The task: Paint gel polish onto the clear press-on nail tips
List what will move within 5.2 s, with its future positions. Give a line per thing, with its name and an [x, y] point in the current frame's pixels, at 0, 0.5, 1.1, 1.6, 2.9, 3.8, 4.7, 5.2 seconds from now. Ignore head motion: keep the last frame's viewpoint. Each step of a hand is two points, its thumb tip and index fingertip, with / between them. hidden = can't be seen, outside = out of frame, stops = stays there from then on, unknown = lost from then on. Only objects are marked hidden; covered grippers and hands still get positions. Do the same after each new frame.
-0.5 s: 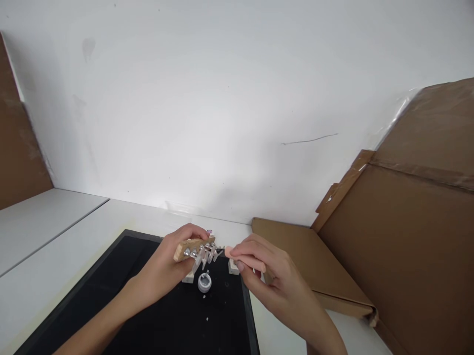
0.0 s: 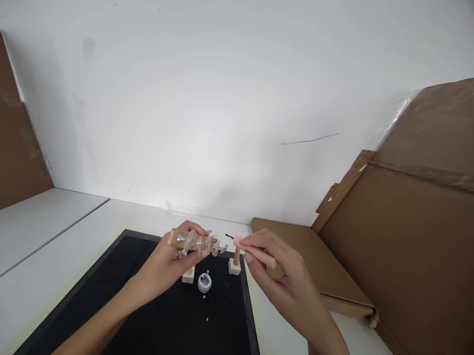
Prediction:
pink-handled gel polish brush: [253, 250] [257, 256] [257, 260] [257, 260] [254, 266] [255, 266] [255, 266] [250, 267]
left hand: [207, 247]/[206, 239] [202, 233]/[208, 226] [203, 229]/[207, 226] [206, 235]/[207, 225] [203, 236]/[204, 223] [203, 240]/[203, 224] [208, 255]/[206, 225] [210, 261]/[209, 229]
right hand: [247, 250]/[236, 249] [247, 254]/[242, 250] [247, 255]/[240, 252] [248, 256]/[240, 252] [245, 262]/[237, 260] [247, 264]/[240, 260] [246, 262]/[238, 262] [241, 265]/[232, 262]

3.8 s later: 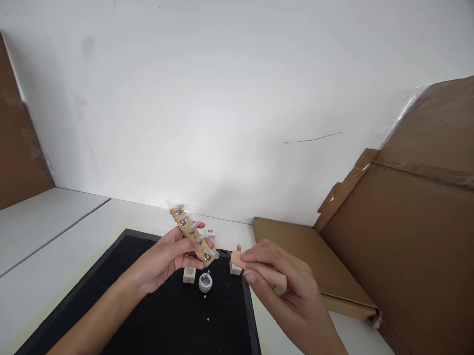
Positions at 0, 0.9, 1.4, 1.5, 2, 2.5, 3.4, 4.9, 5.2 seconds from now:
pink-handled gel polish brush: [256, 269] [257, 269] [251, 270] [249, 269] [243, 271] [246, 273] [247, 275] [250, 275] [247, 271]
left hand: [203, 242]/[203, 225] [208, 257]/[206, 226] [210, 262]/[210, 229] [211, 264]/[210, 230] [213, 261]/[213, 232] [212, 258]/[211, 232] [215, 260]/[212, 234] [213, 258]/[210, 228] [212, 259]/[209, 230]
right hand: [249, 267]/[241, 263] [247, 265]/[239, 265] [242, 267]/[233, 264] [241, 268]/[232, 265] [236, 270]/[225, 272] [241, 268]/[230, 275] [239, 269]/[229, 277] [241, 268]/[235, 276] [239, 268]/[230, 270]

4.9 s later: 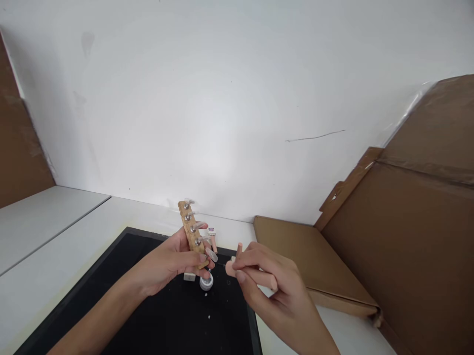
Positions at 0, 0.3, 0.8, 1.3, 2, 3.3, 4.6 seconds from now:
pink-handled gel polish brush: [250, 274] [247, 270] [246, 273] [246, 277] [244, 275] [242, 275] [240, 275]

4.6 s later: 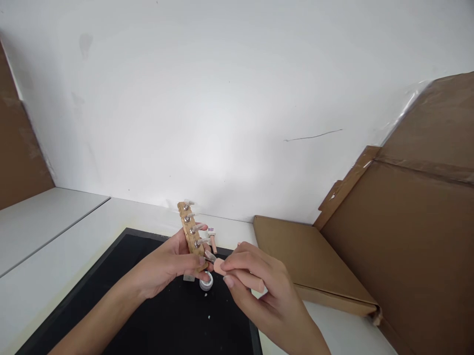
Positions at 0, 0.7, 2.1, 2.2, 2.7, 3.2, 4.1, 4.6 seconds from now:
right hand: [230, 270]/[222, 275] [237, 267]/[229, 276] [237, 266]/[228, 272] [236, 267]/[227, 273] [236, 268]/[228, 278] [236, 269]/[232, 283] [236, 270]/[230, 283] [231, 270]/[225, 279]

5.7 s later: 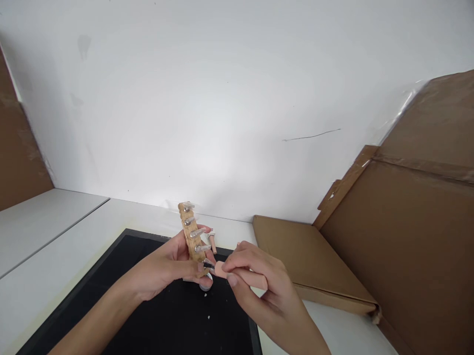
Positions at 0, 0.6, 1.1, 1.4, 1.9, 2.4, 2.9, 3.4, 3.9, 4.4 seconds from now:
pink-handled gel polish brush: [239, 275] [239, 275] [239, 277] [260, 280] [246, 283] [253, 289] [247, 286] [239, 275] [242, 273] [245, 272]
left hand: [208, 265]/[212, 231] [207, 269]/[211, 232] [205, 269]/[210, 232] [207, 277]/[213, 238] [207, 279]/[212, 237] [208, 280]/[212, 239] [207, 277]/[214, 237] [207, 266]/[211, 234] stops
right hand: [232, 268]/[224, 278] [232, 268]/[224, 279] [232, 269]/[222, 282] [246, 270]/[241, 278] [235, 275]/[230, 283] [242, 275]/[243, 292] [236, 273]/[238, 293] [230, 265]/[228, 282] [231, 262]/[231, 282] [233, 259]/[235, 282]

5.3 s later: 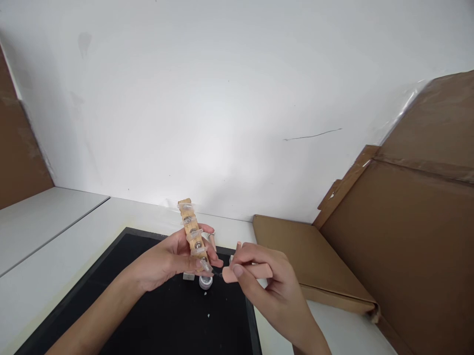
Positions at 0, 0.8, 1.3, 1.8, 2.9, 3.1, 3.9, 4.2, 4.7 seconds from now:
pink-handled gel polish brush: [246, 272] [246, 272] [247, 272] [247, 273] [243, 275] [245, 276] [254, 266] stops
left hand: [207, 263]/[212, 232] [207, 266]/[212, 233] [207, 265]/[212, 233] [205, 265]/[211, 232] [206, 264]/[213, 233] [205, 266]/[213, 233] [202, 254]/[213, 230] [195, 245]/[211, 232] [193, 230]/[210, 230]
right hand: [234, 258]/[236, 281] [234, 258]/[237, 280] [235, 259]/[237, 279] [236, 265]/[231, 274] [233, 268]/[228, 280] [233, 268]/[230, 283] [242, 256]/[239, 267] stops

